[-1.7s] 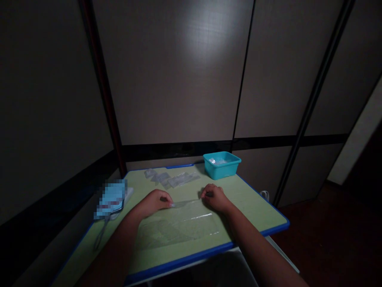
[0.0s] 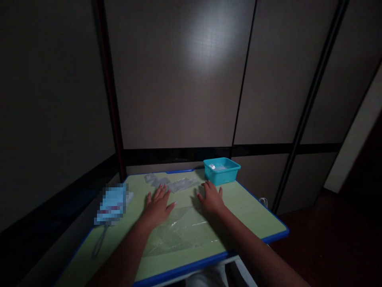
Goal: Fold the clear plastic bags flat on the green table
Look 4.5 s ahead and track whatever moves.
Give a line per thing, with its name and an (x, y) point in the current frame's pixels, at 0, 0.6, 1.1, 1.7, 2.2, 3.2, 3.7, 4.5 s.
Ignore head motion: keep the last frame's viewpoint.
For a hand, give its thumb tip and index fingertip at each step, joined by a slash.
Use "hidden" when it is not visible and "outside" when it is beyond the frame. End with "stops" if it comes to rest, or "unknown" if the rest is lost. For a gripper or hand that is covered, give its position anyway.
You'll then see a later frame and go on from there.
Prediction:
left hand: (174, 202)/(172, 190) (178, 214)/(170, 194) (179, 214)/(179, 203) (181, 216)/(178, 210) (179, 212)/(175, 207) (182, 220)/(184, 205) unknown
right hand: (198, 194)/(200, 185) (185, 202)/(187, 189) unknown

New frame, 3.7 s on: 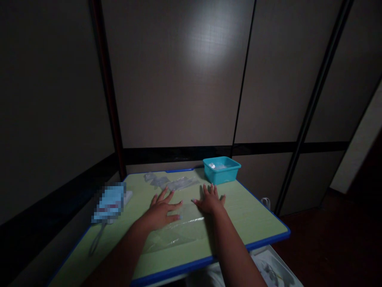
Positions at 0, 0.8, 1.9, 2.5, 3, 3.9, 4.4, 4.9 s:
clear plastic bag: (178, 225) (178, 222) (176, 216) (176, 215) (176, 215) (178, 212) stops
right hand: (194, 199)/(204, 184) (195, 195)/(205, 184) (195, 197)/(206, 185) (191, 197)/(194, 186) (191, 196)/(192, 187) unknown

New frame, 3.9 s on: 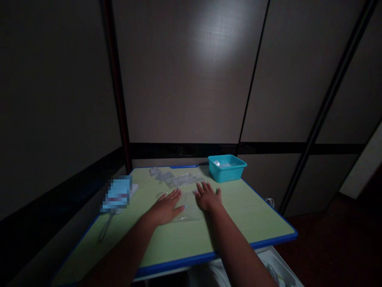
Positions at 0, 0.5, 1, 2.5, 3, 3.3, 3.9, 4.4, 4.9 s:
clear plastic bag: (183, 207) (181, 207) (181, 207) (183, 207) (185, 206) (187, 203) (183, 199) stops
left hand: (184, 207)/(183, 193) (175, 197)/(167, 189) (172, 189)/(166, 182) (182, 205)/(181, 190) (190, 226)/(195, 203) (183, 213)/(192, 199) (176, 202)/(168, 212) (175, 197)/(171, 205) (173, 196)/(171, 203)

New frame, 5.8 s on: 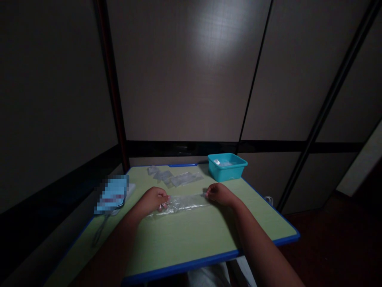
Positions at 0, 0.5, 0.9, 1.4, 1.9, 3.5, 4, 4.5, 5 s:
right hand: (207, 195)/(208, 197) (211, 195)/(212, 198) (210, 195)/(211, 198) (210, 194)/(213, 197) (211, 187)/(214, 189) unknown

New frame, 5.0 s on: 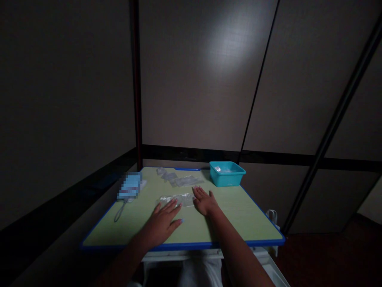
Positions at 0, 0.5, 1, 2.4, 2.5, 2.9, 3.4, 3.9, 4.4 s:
left hand: (183, 222)/(184, 207) (198, 217)/(193, 203) (166, 214)/(162, 205) (181, 199)/(175, 191) (175, 199)/(168, 191) (185, 197)/(180, 185) (193, 203)/(188, 193) (173, 200)/(168, 191) (168, 190)/(167, 184)

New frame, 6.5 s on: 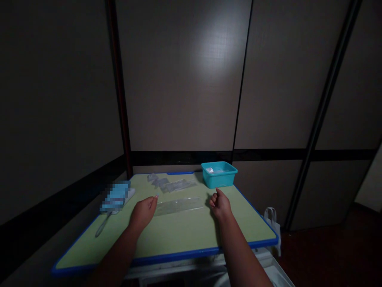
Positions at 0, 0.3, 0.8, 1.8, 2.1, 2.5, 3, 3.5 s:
left hand: (157, 198)/(152, 209) (158, 198)/(154, 209) (162, 199)/(161, 201) (167, 205)/(159, 195) (169, 208)/(169, 191) (164, 207)/(165, 206) stops
right hand: (216, 188)/(220, 195) (216, 186)/(219, 195) (199, 190)/(201, 194) (187, 202)/(190, 190) (184, 205)/(185, 194) (192, 206)/(190, 203) (194, 205)/(191, 206) (195, 205)/(191, 205)

